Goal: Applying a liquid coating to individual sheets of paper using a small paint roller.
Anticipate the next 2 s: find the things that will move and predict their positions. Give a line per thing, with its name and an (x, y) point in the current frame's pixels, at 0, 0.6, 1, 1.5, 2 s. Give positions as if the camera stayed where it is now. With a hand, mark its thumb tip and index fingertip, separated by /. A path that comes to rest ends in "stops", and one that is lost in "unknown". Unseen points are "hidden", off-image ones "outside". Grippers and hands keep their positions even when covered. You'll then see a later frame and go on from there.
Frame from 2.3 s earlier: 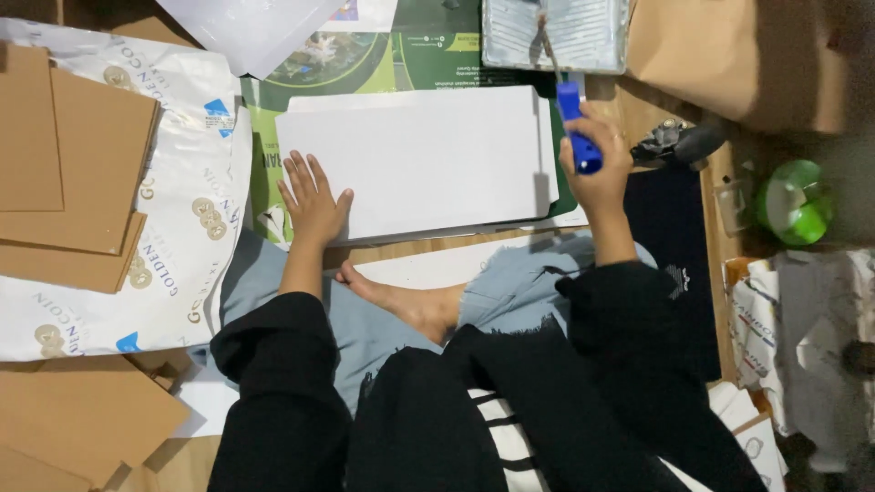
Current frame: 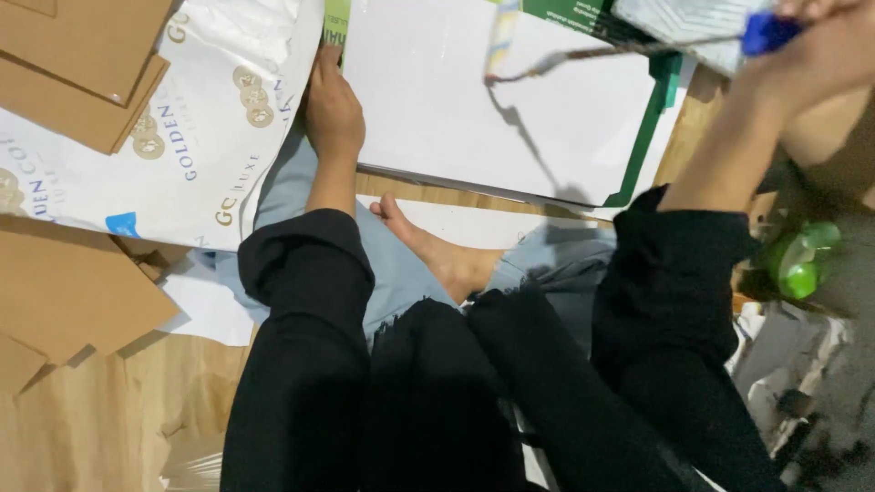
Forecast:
small paint roller with blue handle: (697, 42) (624, 98) (659, 164) (756, 215) (669, 186)
left hand: (334, 70)/(339, 49) (320, 70)/(306, 53) (324, 67)/(318, 47) stops
right hand: outside/(864, 33) (756, 52)/(740, 81) (801, 138)/(783, 151) outside (700, 234)/(710, 241)

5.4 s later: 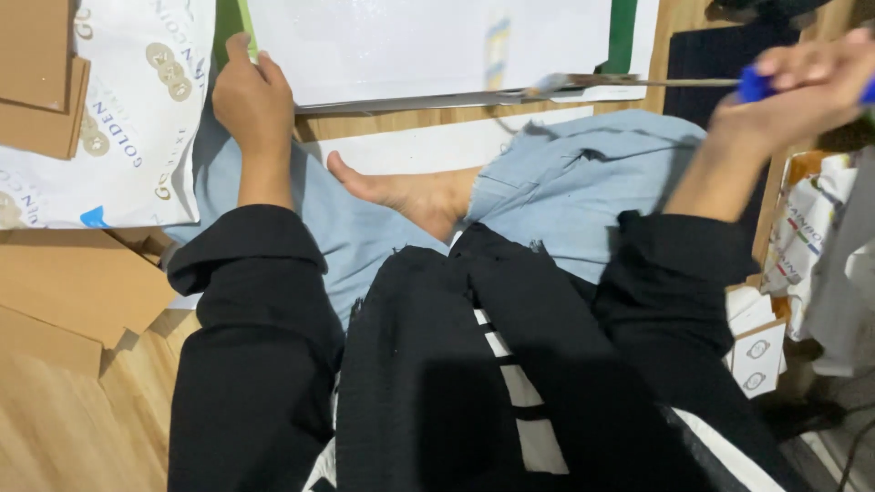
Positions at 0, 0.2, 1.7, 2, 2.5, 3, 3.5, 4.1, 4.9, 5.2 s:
small paint roller with blue handle: (704, 83) hidden hidden (731, 3) (557, 24) (582, 22) (368, 38) (299, 96) (270, 56) outside
left hand: (256, 57)/(244, 40) (269, 56)/(247, 32) (272, 55)/(259, 49) (260, 60)/(255, 50) (233, 35)/(250, 36) (154, 37)/(229, 16) (130, 47)/(204, 8) (162, 51)/outside (145, 46)/(185, 24) (211, 22)/(235, 13)

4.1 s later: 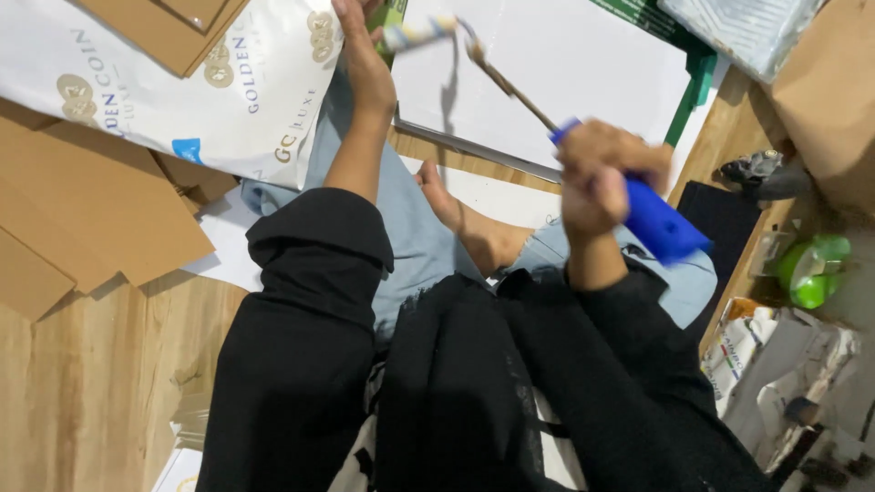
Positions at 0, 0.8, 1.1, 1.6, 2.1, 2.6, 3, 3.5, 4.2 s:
small paint roller with blue handle: (547, 124) (560, 89) (593, 40) (565, 26) (677, 123) (711, 117) (717, 136) (760, 154) (737, 172)
left hand: (337, 17)/outside (357, 13)/(385, 9) (401, 17)/(409, 16) (399, 16)/(397, 13) (441, 34)/(441, 15) (413, 32)/(415, 21) (410, 29)/(415, 16) (408, 19)/(411, 14) (412, 11)/(416, 44)
right hand: (612, 171)/(623, 172) (607, 101)/(617, 110) (635, 59)/(639, 71) (577, 50)/(576, 59) (704, 155)/(709, 161) (720, 144)/(717, 149) (732, 164)/(730, 171) (805, 176)/(814, 186) (873, 155)/(831, 167)

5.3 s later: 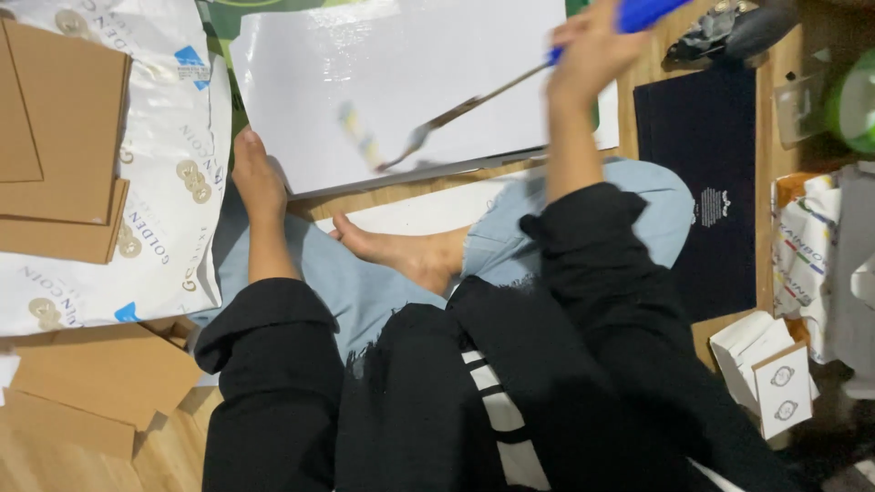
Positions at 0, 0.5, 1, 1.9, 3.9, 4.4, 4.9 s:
small paint roller with blue handle: (533, 71) hidden hidden (771, 31) outside outside outside
left hand: (247, 134)/(256, 121) (241, 134)/(258, 129) (242, 129)/(252, 126) (230, 106)/(243, 111) unknown

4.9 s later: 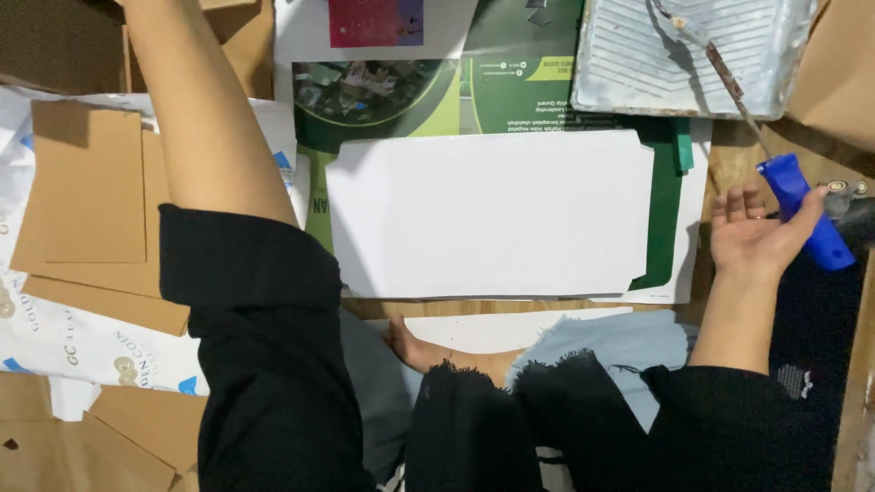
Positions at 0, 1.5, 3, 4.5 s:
small paint roller with blue handle: (755, 130) (654, 105) (686, 331) (478, 142)
right hand: (817, 193)/(763, 188) (619, 139)/(636, 131) (830, 358)/(872, 335) (603, 107)/(617, 74)

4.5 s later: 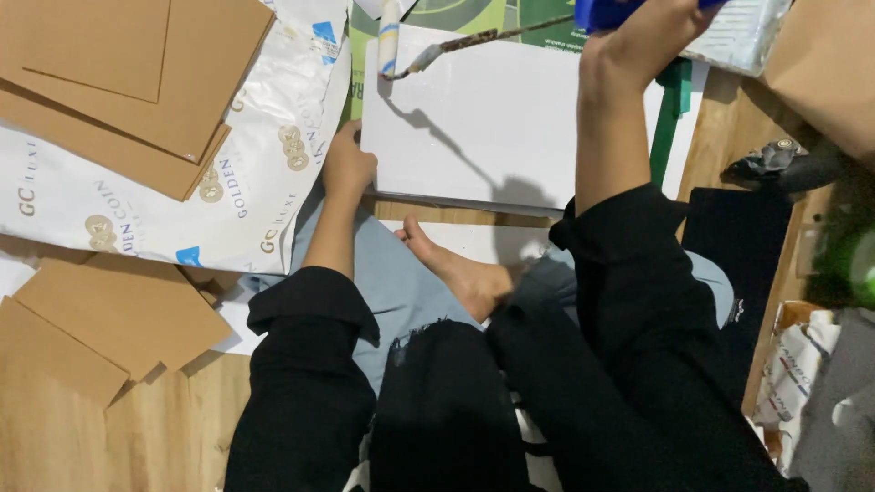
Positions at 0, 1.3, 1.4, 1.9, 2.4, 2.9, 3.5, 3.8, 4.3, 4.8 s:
small paint roller with blue handle: (554, 23) (860, 162) (844, 140) (827, 136) (736, 170) (815, 235) (767, 249) (821, 253) (866, 257) (779, 312)
right hand: outside outside outside outside outside/(843, 161) outside outside outside outside outside

